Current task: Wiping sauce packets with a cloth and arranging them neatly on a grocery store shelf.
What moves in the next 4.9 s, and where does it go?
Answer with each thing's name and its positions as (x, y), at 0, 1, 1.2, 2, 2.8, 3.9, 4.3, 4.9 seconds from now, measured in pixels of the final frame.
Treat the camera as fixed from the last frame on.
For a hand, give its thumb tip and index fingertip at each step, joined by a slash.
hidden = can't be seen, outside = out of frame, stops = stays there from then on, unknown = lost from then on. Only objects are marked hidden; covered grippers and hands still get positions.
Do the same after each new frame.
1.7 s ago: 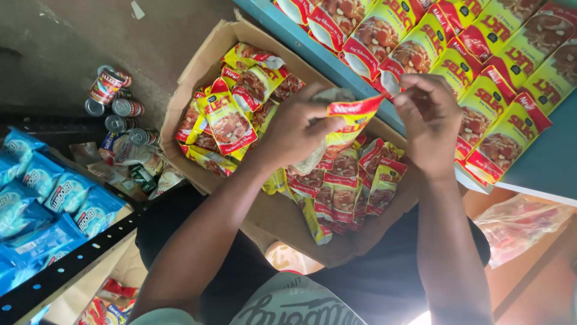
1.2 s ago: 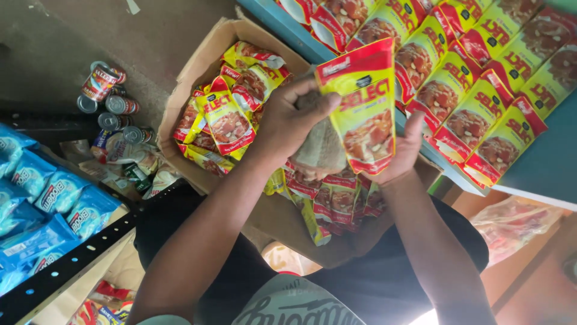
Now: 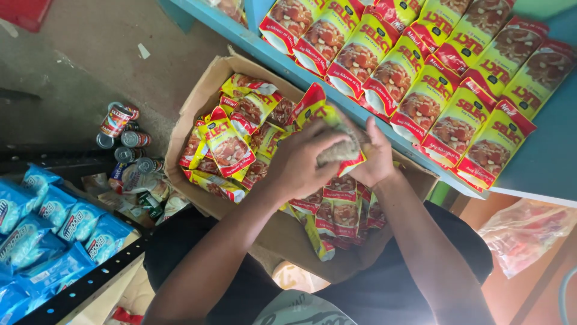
yellow and red sauce packet: (328, 126) (330, 151) (325, 146) (325, 143) (322, 151) (335, 140) (352, 124) (334, 138)
grey-beige cloth: (335, 144) (314, 133) (291, 119) (324, 147) (318, 149) (320, 145) (317, 170) (283, 140)
left hand: (338, 158)/(349, 134) (314, 141)/(319, 111) (295, 120)/(293, 90) (325, 156)/(331, 131) (315, 162)/(327, 139) (323, 158)/(334, 130) (325, 161)/(320, 132) (289, 123)/(278, 103)
right hand: (374, 119)/(331, 108) (361, 138)/(336, 116) (358, 151)/(329, 115) (362, 137)/(329, 123) (351, 142)/(329, 131) (362, 133)/(334, 129) (370, 124)/(350, 116) (355, 136)/(326, 134)

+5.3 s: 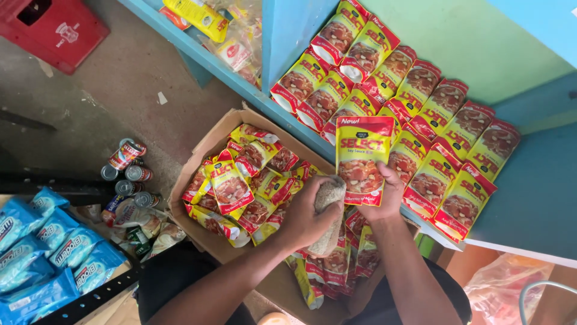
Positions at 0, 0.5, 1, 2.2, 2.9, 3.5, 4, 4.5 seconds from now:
yellow and red sauce packet: (362, 161) (344, 168) (324, 195) (330, 182) (338, 181) (328, 190) (365, 167) (326, 192)
grey-beige cloth: (328, 209) (315, 189) (298, 171) (344, 205) (325, 184) (300, 171) (327, 206) (309, 176)
left hand: (339, 205)/(336, 184) (326, 178)/(321, 158) (312, 160)/(306, 139) (335, 214)/(355, 205) (325, 187)/(333, 166) (307, 162)/(306, 141) (336, 198)/(341, 179) (315, 174)/(317, 153)
right hand: (383, 163)/(360, 153) (361, 180)/(345, 165) (334, 206)/(319, 176) (362, 173)/(340, 176) (347, 175)/(337, 165) (337, 195)/(325, 176) (378, 166)/(358, 146) (341, 175)/(319, 175)

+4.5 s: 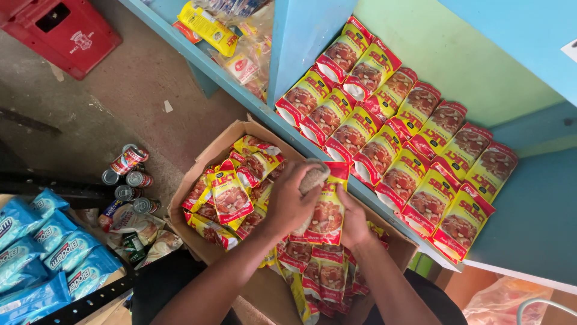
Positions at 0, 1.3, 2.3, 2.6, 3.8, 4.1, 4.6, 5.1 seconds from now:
yellow and red sauce packet: (326, 205) (376, 178) (347, 189) (358, 177) (331, 197) (337, 190) (340, 192) (336, 189)
grey-beige cloth: (311, 188) (323, 203) (311, 237) (307, 196) (295, 177) (306, 183) (309, 188) (326, 199)
left hand: (317, 186)/(320, 166) (331, 197)/(332, 176) (337, 208)/(341, 187) (325, 180)/(315, 156) (308, 163)/(299, 149) (318, 175)/(310, 158) (331, 195)/(328, 177) (334, 202)/(334, 184)
right hand: (342, 189)/(320, 188) (400, 175)/(388, 164) (383, 189)/(348, 179) (370, 182)/(354, 171) (347, 203)/(330, 189) (353, 195)/(338, 179) (368, 185)/(344, 175) (369, 176)/(335, 174)

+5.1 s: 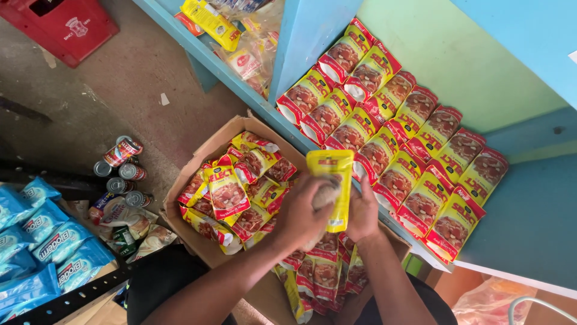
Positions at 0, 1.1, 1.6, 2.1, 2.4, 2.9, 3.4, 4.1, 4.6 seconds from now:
yellow and red sauce packet: (333, 188) (328, 193) (324, 200) (323, 190) (321, 191) (321, 202) (318, 208) (317, 222) (317, 223)
grey-beige cloth: (325, 197) (344, 235) (324, 190) (338, 224) (328, 204) (323, 191) (308, 175) (325, 193) (327, 193)
left hand: (332, 200)/(333, 182) (339, 244)/(350, 230) (321, 199)/(326, 180) (337, 235)/(343, 217) (328, 211)/(333, 193) (320, 199)/(329, 183) (311, 184)/(321, 163) (312, 200)/(336, 196) (312, 201)/(336, 191)
right hand: (366, 176)/(331, 173) (357, 173)/(325, 173) (353, 172)/(310, 188) (357, 174)/(328, 169) (356, 172)/(328, 172) (349, 181)/(320, 181) (310, 220)/(305, 192) (321, 216)/(313, 211) (321, 209)/(313, 205)

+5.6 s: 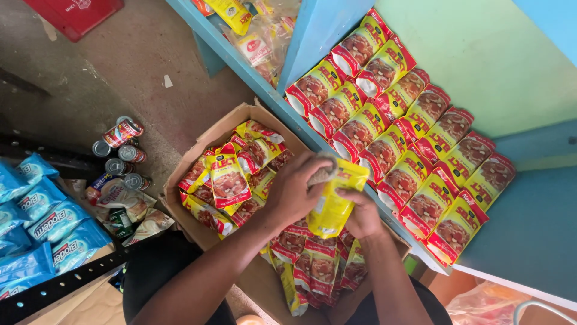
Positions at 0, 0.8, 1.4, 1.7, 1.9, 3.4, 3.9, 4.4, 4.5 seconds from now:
yellow and red sauce packet: (335, 198) (337, 195) (353, 186) (382, 178) (377, 179) (365, 175) (364, 174) stops
grey-beige cloth: (322, 172) (320, 168) (315, 174) (322, 216) (319, 217) (329, 189) (319, 206) (312, 206) (313, 206)
left hand: (319, 178)/(331, 160) (320, 179)/(327, 159) (321, 173)/(325, 154) (348, 200)/(348, 183) (344, 195)/(341, 180) (337, 189)/(335, 182) (334, 180)/(328, 174) (327, 184)/(320, 168) (326, 183)/(316, 168)
right hand: (342, 197)/(334, 173) (347, 189)/(338, 172) (371, 180)/(359, 163) (408, 173)/(389, 159) (411, 172)/(382, 156) (366, 178)/(361, 170) (363, 177)/(359, 171) (355, 180)/(352, 172) (357, 179)/(355, 172)

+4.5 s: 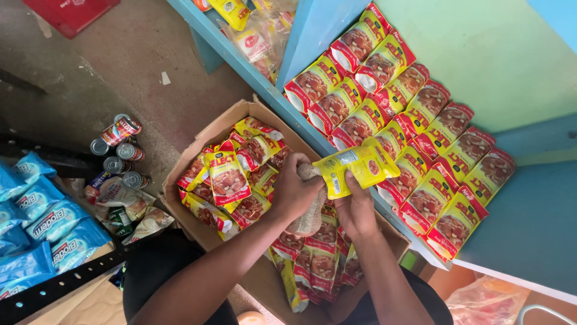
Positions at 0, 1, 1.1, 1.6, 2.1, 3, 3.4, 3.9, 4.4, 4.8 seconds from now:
yellow and red sauce packet: (355, 169) (369, 166) (371, 165) (385, 165) (384, 165) (377, 167) (371, 168) (379, 169) (375, 166) (374, 166)
grey-beige cloth: (307, 203) (325, 199) (329, 198) (338, 216) (334, 205) (333, 227) (339, 202) (327, 167) (339, 183) (344, 194)
left hand: (321, 180)/(311, 164) (335, 195)/(331, 168) (339, 196)/(342, 165) (344, 219)/(357, 196) (339, 206)/(352, 184) (346, 226)/(352, 202) (329, 210)/(349, 184) (326, 181)/(327, 140) (329, 194)/(338, 177) (336, 207)/(350, 188)
right hand: (353, 176)/(350, 168) (367, 172)/(363, 165) (372, 172)/(365, 162) (390, 169)/(383, 160) (395, 166)/(381, 157) (378, 169)/(360, 166) (375, 171)/(359, 168) (400, 166)/(380, 155) (383, 169)/(368, 156) (382, 170)/(368, 160)

